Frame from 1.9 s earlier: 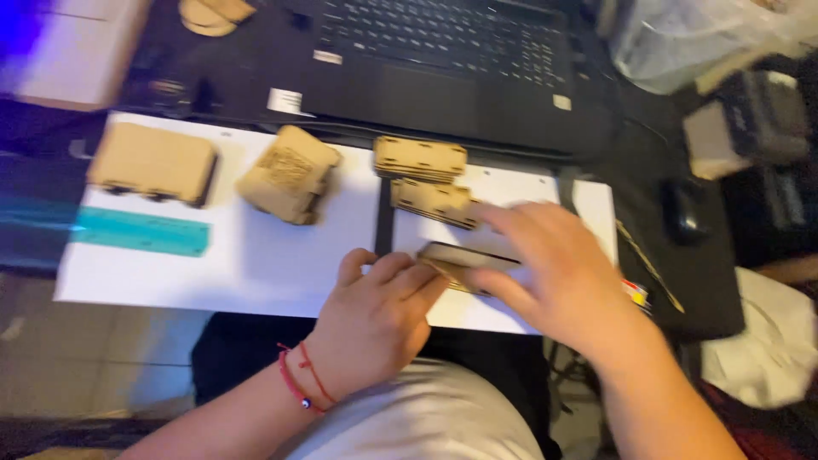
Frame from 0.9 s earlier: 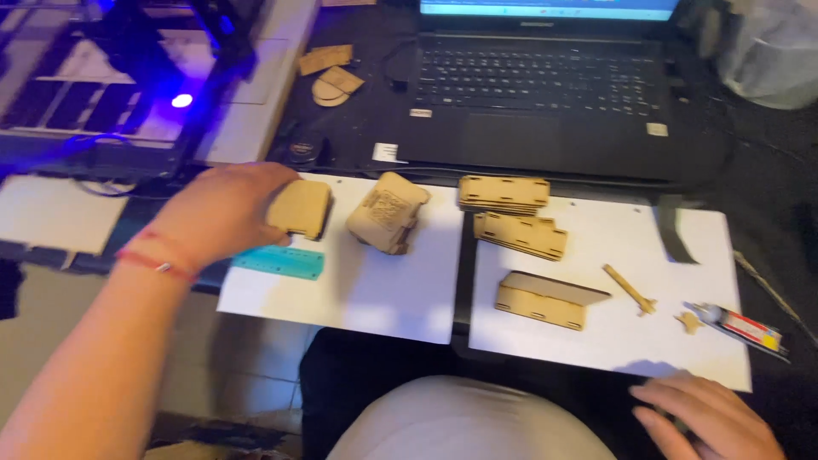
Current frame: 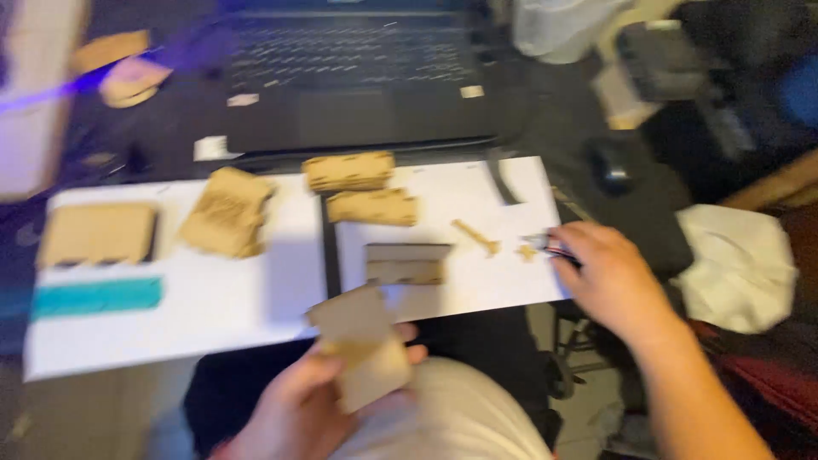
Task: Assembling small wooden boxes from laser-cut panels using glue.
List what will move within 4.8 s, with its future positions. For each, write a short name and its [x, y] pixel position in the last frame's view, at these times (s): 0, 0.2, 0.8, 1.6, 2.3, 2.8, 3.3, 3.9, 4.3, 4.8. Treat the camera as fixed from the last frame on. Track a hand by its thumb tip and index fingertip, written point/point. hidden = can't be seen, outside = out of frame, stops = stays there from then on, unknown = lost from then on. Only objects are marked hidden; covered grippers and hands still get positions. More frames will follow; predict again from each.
engraved wooden panel with three tabs: [360, 346] [344, 351] [367, 331] [415, 378] [374, 361] stops
Unipox glue tube: [560, 250] [568, 248] [441, 372] [457, 338] [497, 417] [495, 403] [477, 391] [473, 391] [473, 388] [475, 382]
left hand: [343, 361]/[389, 319] [295, 320]/[381, 299] [370, 341]/[367, 312] [419, 394]/[417, 407] [382, 371]/[407, 361] [385, 372]/[392, 397] [386, 371]/[388, 403] [387, 372]/[391, 399] [388, 375]/[400, 396] [388, 377]/[408, 385]
right hand: [554, 264]/[549, 236] [556, 257]/[559, 234] [441, 394]/[428, 372] [456, 355]/[448, 321] outside [508, 424]/[498, 394] [491, 404]/[472, 365] [485, 398]/[466, 362] [487, 401]/[469, 361] [495, 394]/[473, 359]

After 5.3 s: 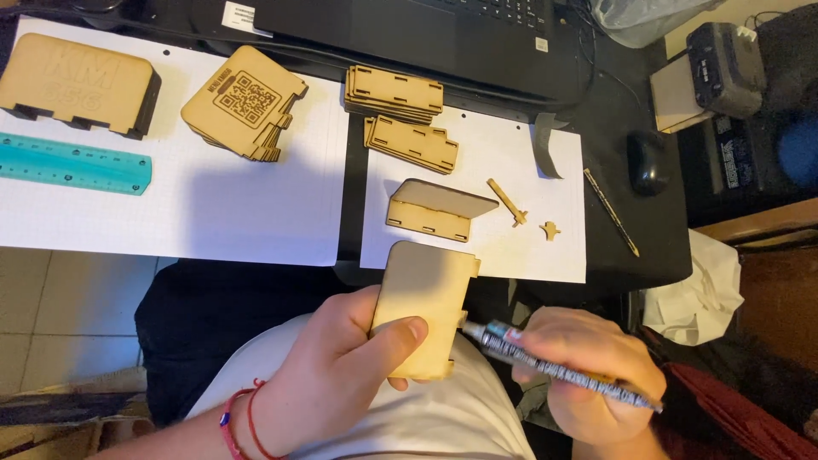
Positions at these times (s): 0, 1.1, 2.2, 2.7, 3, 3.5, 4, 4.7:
Unipox glue tube: [556, 365] [588, 355] [567, 322] [576, 327] [581, 327] [584, 317] [549, 412] [537, 398]
left hand: [420, 323]/[433, 341] [418, 329]/[431, 341] [418, 334]/[414, 356] [420, 336]/[422, 355] [419, 338]/[418, 359] [419, 336]/[436, 347] [410, 312]/[428, 322] [411, 315]/[426, 326]
right hand: [569, 385]/[527, 343] [603, 386]/[571, 325] [569, 336]/[541, 294] [586, 344]/[554, 303] [592, 343]/[557, 303] [594, 337]/[562, 291] [553, 431]/[514, 386] [527, 397]/[508, 371]

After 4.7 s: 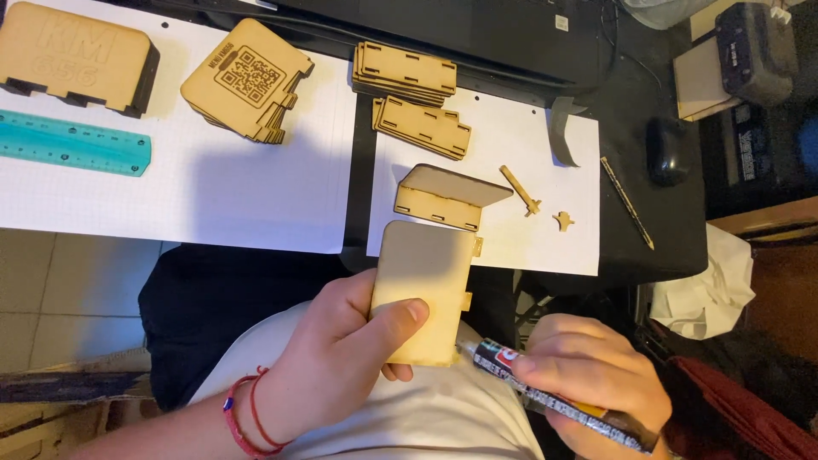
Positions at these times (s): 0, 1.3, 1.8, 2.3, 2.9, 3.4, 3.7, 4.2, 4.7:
engraved wooden panel with three tabs: [423, 294] [453, 379] [442, 393] [438, 397] [439, 396] [435, 390] [437, 390] [438, 388] [431, 378]
Unipox glue tube: [552, 397] [678, 383] [604, 364] [597, 348] [597, 334] [589, 334] [588, 339] [592, 346] [601, 385]
left hand: [421, 307]/[435, 318] [420, 333]/[457, 328] [432, 375]/[459, 365] [426, 384]/[458, 374] [430, 381]/[460, 371] [431, 373]/[454, 362] [430, 373]/[457, 363] [431, 370]/[455, 359] [421, 353]/[442, 342]
right hand: [541, 396]/[522, 368] [729, 414]/[653, 353] [621, 389]/[568, 340] [604, 360]/[550, 328] [610, 350]/[555, 312] [596, 346]/[548, 313] [587, 355]/[542, 314] [594, 363]/[540, 328] [614, 403]/[559, 371]

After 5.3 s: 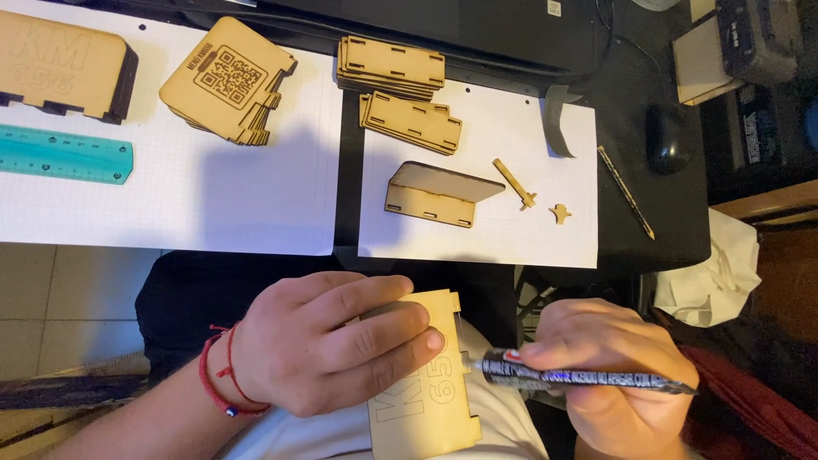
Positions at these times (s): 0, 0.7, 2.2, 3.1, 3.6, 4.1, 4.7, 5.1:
engraved wooden panel with three tabs: [419, 377] [418, 379] [416, 335] [409, 333] [410, 334] [410, 336] stops
Unipox glue tube: [579, 377] [576, 377] [559, 318] [575, 375] [566, 434] [567, 434] [628, 422] [589, 375]
left hand: [402, 351]/[429, 338] [402, 352]/[429, 339] [388, 307]/[417, 293] [399, 304]/[421, 298] [405, 300]/[433, 301] [408, 299]/[437, 304] [417, 296]/[434, 301] [418, 298]/[437, 300]
right hand: [586, 392]/[537, 356] [583, 400]/[531, 358] [571, 325]/[522, 313] [582, 393]/[535, 363] [572, 455]/[545, 414] [579, 459]/[550, 415] [659, 448]/[608, 394] [625, 385]/[561, 365]

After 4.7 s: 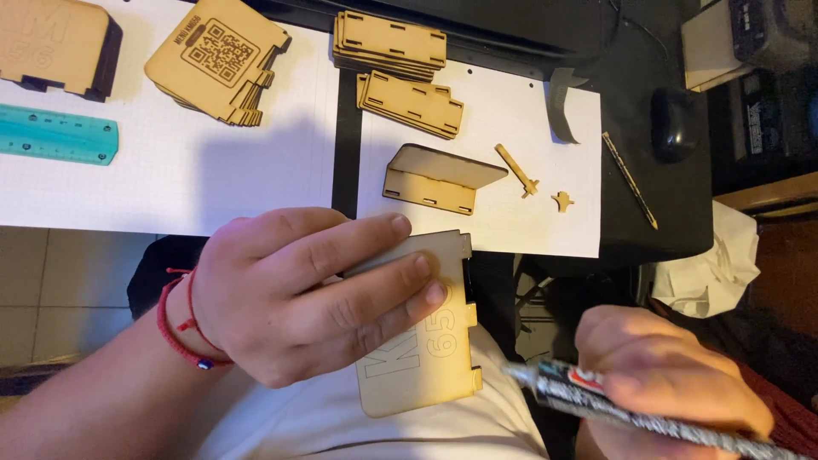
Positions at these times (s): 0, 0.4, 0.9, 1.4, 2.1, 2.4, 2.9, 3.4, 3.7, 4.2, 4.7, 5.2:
engraved wooden panel with three tabs: [413, 326] [418, 327] [420, 324] [421, 326] [425, 323] [428, 319] [426, 301] [429, 228] [429, 224] [351, 201] [270, 170] [414, 181]
Unipox glue tube: [639, 414] [597, 365] [598, 357] [600, 347] [570, 327] [596, 328] [732, 297] [661, 353] [661, 360] [741, 244] [601, 197] [606, 185]
left hand: [419, 283]/[437, 289] [420, 285]/[440, 287] [417, 280]/[439, 283] [422, 279]/[441, 285] [427, 283]/[450, 286] [434, 273]/[452, 278] [400, 265]/[442, 253] [434, 255]/[443, 269] [437, 244]/[439, 274] [343, 232]/[349, 210] [259, 191]/[254, 166] [381, 199]/[367, 187]
right hand: [672, 442]/[616, 385] [637, 376]/[568, 355] [640, 360]/[571, 350] [645, 337]/[576, 341] [600, 319]/[537, 328] [644, 313]/[581, 323] [751, 337]/[726, 274] [672, 397]/[660, 329] [685, 398]/[650, 332] [698, 292]/[704, 299] [603, 225]/[608, 185] [612, 205]/[612, 172]

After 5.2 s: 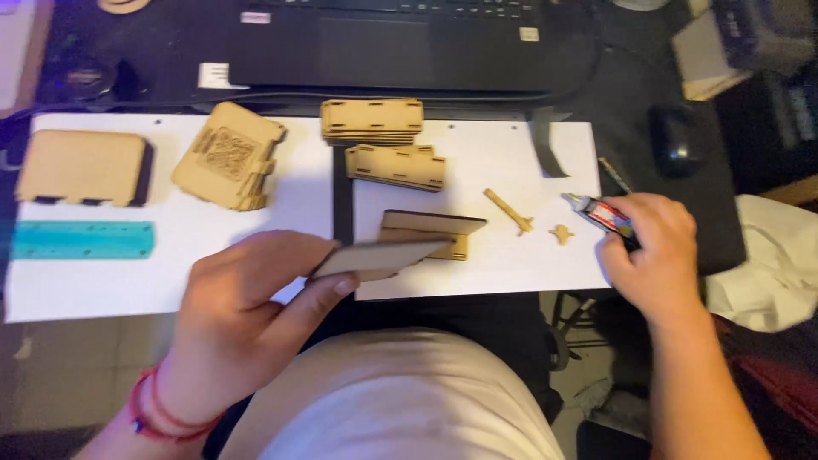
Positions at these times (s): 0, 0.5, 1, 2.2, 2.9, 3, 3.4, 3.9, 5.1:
engraved wooden panel with three tabs: [377, 258] [361, 264] [394, 280] [432, 252] stops
left hand: [346, 280]/[335, 269] [368, 287]/[365, 252] [415, 323]/[422, 290] [376, 251]/[397, 240] [373, 247]/[394, 237] [373, 246]/[394, 236] [375, 245]/[397, 238] [374, 247]/[394, 239] [379, 250]/[401, 243]
right hand: [615, 237]/[609, 204] [545, 356]/[533, 342] [441, 329]/[441, 321] [473, 249]/[474, 245] [471, 251]/[474, 248] stops

